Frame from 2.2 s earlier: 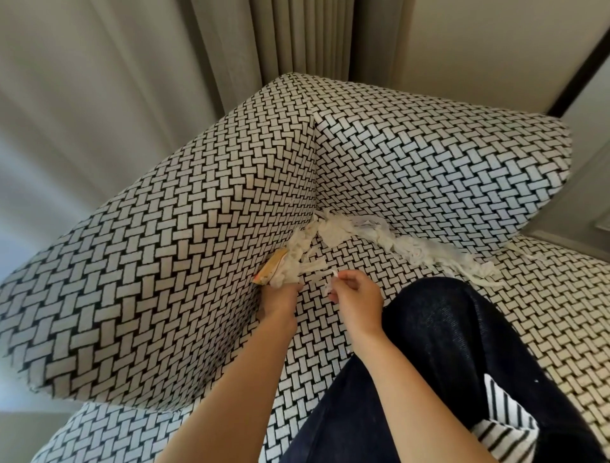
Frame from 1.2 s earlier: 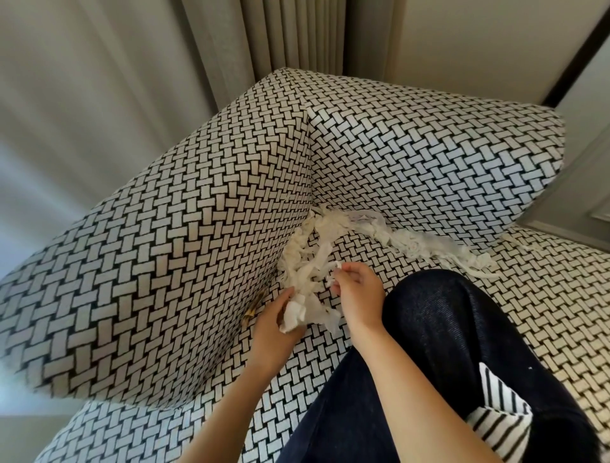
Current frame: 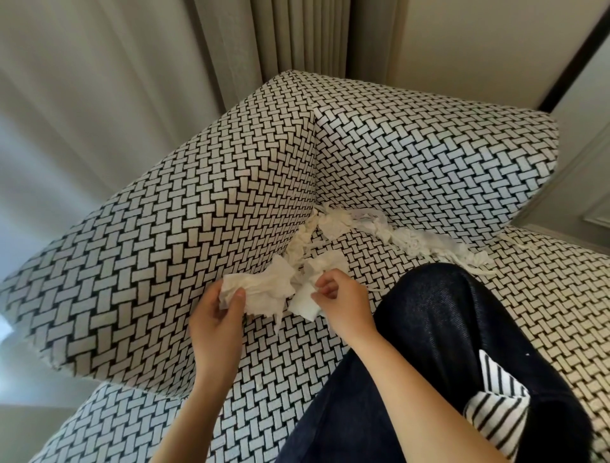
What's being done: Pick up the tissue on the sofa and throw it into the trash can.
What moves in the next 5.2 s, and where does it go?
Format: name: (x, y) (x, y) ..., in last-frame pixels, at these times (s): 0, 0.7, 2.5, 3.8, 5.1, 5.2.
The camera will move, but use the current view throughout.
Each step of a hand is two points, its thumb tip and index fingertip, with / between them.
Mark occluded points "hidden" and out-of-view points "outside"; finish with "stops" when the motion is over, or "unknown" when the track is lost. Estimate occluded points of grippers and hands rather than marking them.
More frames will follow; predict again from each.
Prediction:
large crumpled white tissue: (259, 290) (296, 259) outside hidden hidden hidden
small folded white tissue: (306, 302) (354, 261) outside hidden hidden hidden
crumpled white tissue wad: hidden (321, 313) hidden hidden (314, 302) (315, 300)
left hand: (242, 289)/(248, 282) (282, 252)/(290, 252) outside outside (271, 311)/(280, 307) (273, 311)/(284, 306)
right hand: (312, 294)/(316, 285) (366, 251)/(355, 232) outside outside (310, 315)/(301, 301) (311, 318)/(305, 302)

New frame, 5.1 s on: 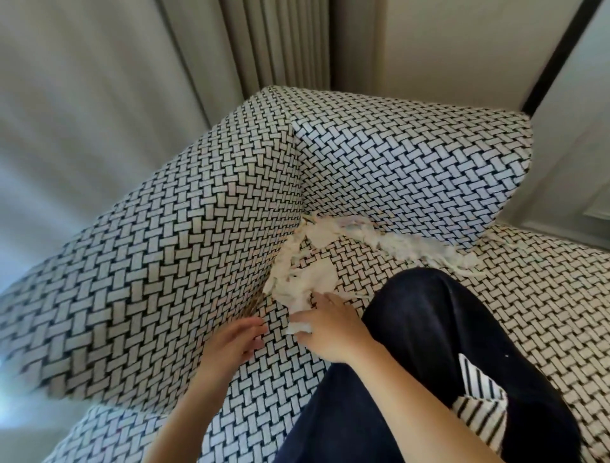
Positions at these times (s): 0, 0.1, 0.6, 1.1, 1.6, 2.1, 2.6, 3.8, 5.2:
crumpled white tissue wad: (299, 313) (301, 312) (318, 272) (334, 255) (342, 247) (333, 252) (481, 242) outside hidden
flat white tissue piece: (318, 276) (318, 276) (314, 280) (310, 283) (308, 279) (287, 255) (405, 222) outside hidden
left hand: (256, 326)/(265, 321) (257, 326)/(268, 319) (266, 318)/(275, 309) (314, 298)/(302, 266) (298, 296)/(304, 277) (282, 268)/(284, 252) (390, 228)/(400, 210) outside outside
right hand: (294, 327)/(286, 313) (297, 330)/(292, 314) (334, 258)/(323, 273) (372, 240)/(355, 256) (363, 238)/(348, 226) (346, 254)/(348, 248) (494, 247)/(495, 235) outside outside

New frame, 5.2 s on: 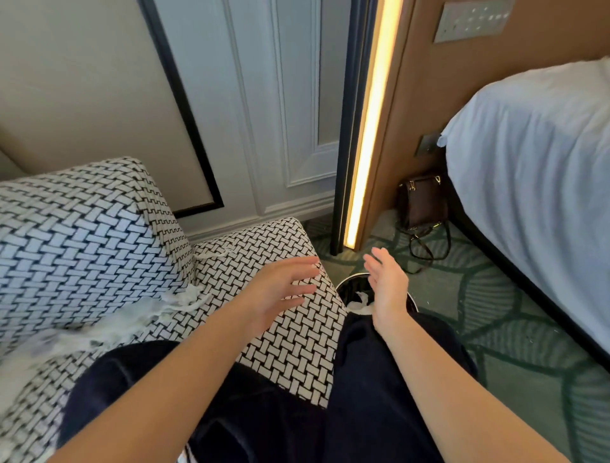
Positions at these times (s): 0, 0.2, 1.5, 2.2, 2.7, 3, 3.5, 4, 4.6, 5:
left hand: (319, 271)/(322, 258) (261, 274)/(270, 261) outside outside outside outside outside outside outside outside
right hand: (376, 252)/(368, 252) (315, 261)/(312, 256) outside outside outside outside outside outside outside outside

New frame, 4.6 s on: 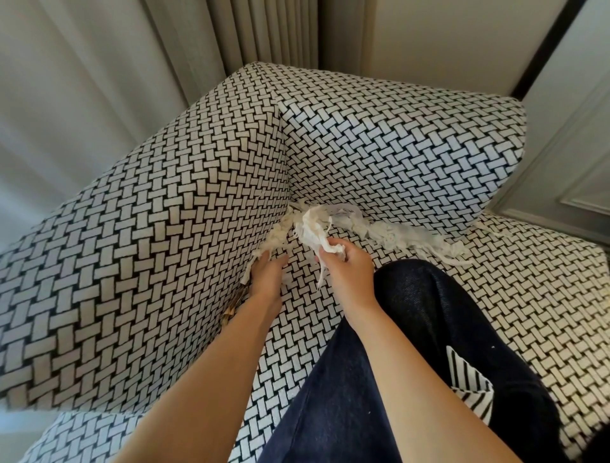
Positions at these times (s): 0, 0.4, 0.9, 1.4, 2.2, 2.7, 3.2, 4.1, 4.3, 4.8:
bunch of shredded white tissue: (316, 235) (317, 233) (319, 234) (320, 232) (339, 243) (516, 292) outside outside outside hidden
thin white tissue strip: (255, 261) (265, 253) (261, 283) (256, 291) (248, 263) (385, 211) outside outside hidden hidden
left hand: (287, 255)/(272, 246) (294, 258)/(278, 242) (285, 310)/(290, 293) (253, 306)/(242, 272) (242, 267)/(234, 252) (374, 208)/(369, 188) outside outside outside outside
right hand: (319, 246)/(315, 246) (322, 246)/(317, 252) (323, 245)/(317, 251) (325, 246)/(319, 248) (334, 260)/(343, 237) (497, 304)/(512, 278) outside outside outside outside

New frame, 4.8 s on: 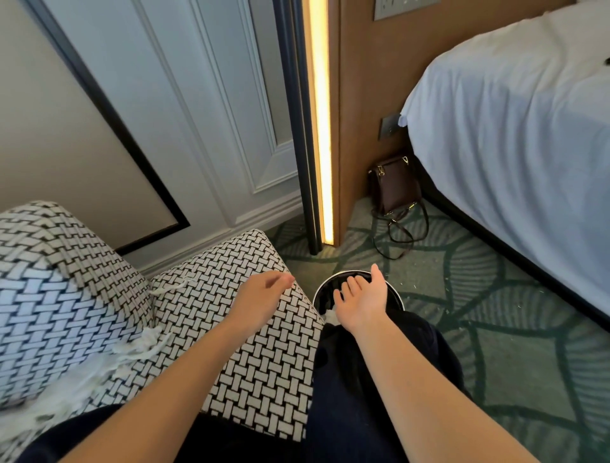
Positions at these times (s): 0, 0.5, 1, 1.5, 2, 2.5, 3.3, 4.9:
small white tissue piece: hidden hidden outside outside outside outside outside (245, 302)
long twisted white tissue: outside outside outside outside outside outside outside (100, 334)
left hand: (290, 274)/(299, 278) (222, 308)/(234, 301) outside outside outside outside outside (54, 310)/(56, 286)
right hand: (372, 269)/(353, 275) (288, 279)/(279, 283) outside outside outside outside outside (225, 319)/(208, 298)

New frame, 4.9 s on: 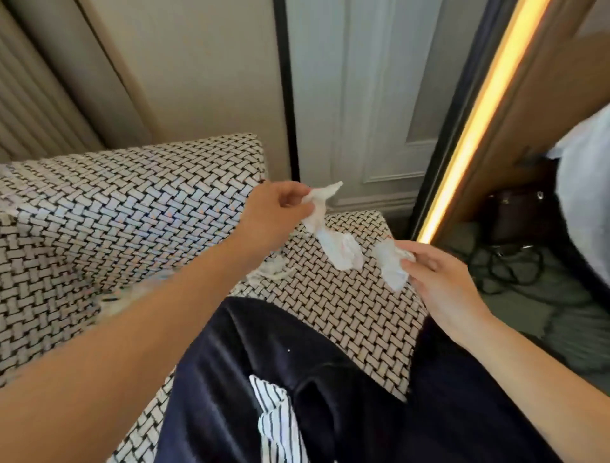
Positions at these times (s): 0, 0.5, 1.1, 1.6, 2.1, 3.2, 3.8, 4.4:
small white tissue piece: (392, 263) (429, 283) (466, 303) hidden hidden hidden hidden hidden
long twisted white tissue: (332, 232) (461, 264) (470, 309) hidden hidden hidden hidden hidden
small twisted tissue scrap: hidden hidden hidden hidden hidden (108, 397) (115, 403) (124, 396)
left hand: (312, 204)/(313, 189) (460, 238)/(465, 228) (454, 286)/(456, 271) (438, 283)/(442, 275) (266, 260)/(280, 251) (118, 408)/(98, 391) (98, 440)/(95, 413) (103, 456)/(63, 442)

